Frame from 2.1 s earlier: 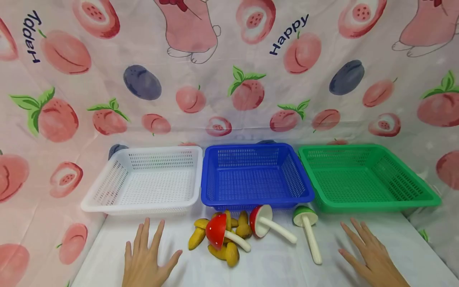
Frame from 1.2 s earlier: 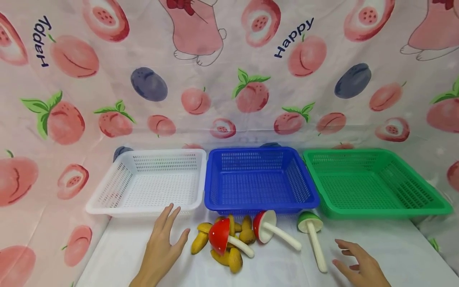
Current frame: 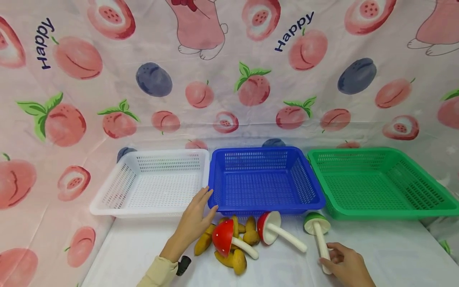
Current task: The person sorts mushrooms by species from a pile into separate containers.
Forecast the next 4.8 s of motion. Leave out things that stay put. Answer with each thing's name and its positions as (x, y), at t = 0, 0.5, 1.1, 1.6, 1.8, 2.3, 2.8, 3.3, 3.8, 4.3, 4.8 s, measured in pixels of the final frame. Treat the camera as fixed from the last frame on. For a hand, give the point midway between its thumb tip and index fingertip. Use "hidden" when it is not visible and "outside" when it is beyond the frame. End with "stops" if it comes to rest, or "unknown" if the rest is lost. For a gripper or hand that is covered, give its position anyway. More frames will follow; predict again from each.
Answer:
green-capped mushroom with white stem: (319, 234) (325, 237) (335, 225) (343, 210) (345, 206) (348, 196) (348, 188) (346, 180) (343, 177) (336, 181) (330, 179)
right hand: (322, 252) (329, 255) (343, 249) (348, 231) (350, 226) (353, 216) (353, 207) (351, 197) (347, 191) (342, 191) (335, 189)

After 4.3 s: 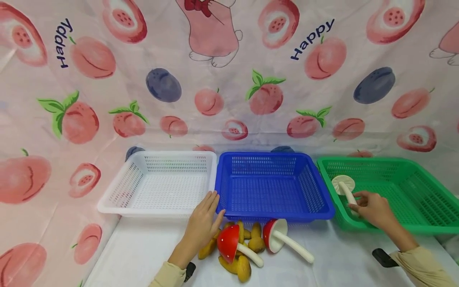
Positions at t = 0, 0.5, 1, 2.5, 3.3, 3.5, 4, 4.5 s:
right hand: (352, 201) (344, 198) (345, 203) (341, 208) (325, 220) (320, 223) (310, 230) (302, 235)

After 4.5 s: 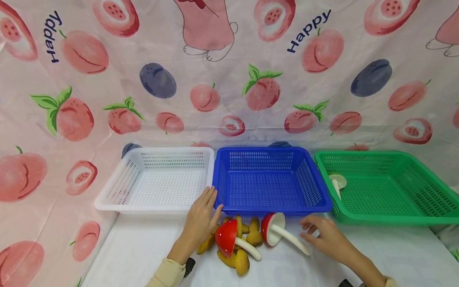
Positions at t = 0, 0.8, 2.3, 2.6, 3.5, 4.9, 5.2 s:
red-capped mushroom with long white stem: (280, 231) (280, 233) (282, 230) (284, 225) (292, 203) (295, 177) (295, 175)
right hand: (300, 229) (292, 241) (296, 238) (298, 233) (305, 213) (303, 187) (302, 184)

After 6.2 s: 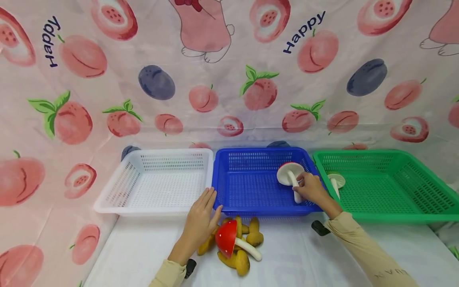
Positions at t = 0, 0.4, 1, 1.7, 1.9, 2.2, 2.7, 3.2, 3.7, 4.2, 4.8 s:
right hand: (296, 184) (296, 194) (298, 189) (296, 198) (291, 202) (285, 210) (268, 222) (257, 233) (250, 242) (245, 247) (245, 245)

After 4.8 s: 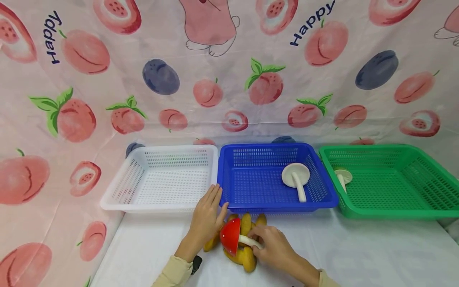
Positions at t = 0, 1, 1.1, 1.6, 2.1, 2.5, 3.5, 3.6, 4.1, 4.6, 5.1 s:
red domed mushroom with white stem: (237, 238) (249, 226) (251, 223) (256, 211) (257, 202) (258, 193) (260, 186) (260, 186) (261, 188) (264, 193) (261, 195)
right hand: (252, 242) (263, 231) (265, 228) (271, 216) (271, 206) (272, 198) (274, 189) (274, 189) (275, 191) (275, 195) (278, 194)

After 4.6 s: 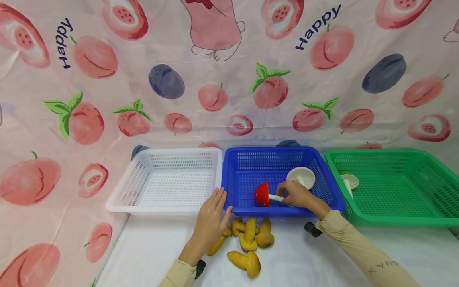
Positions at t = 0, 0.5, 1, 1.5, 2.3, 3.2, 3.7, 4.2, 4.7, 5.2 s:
yellow-brown mushroom: (245, 262) (245, 262) (245, 262) (245, 262) (245, 262) (245, 262) (247, 264) (246, 264) (237, 244) (228, 225)
left hand: (230, 200) (230, 200) (230, 200) (230, 206) (235, 230) (245, 262) (246, 261) (244, 265) (235, 248) (226, 229)
right hand: (280, 199) (283, 198) (291, 194) (307, 192) (329, 196) stops

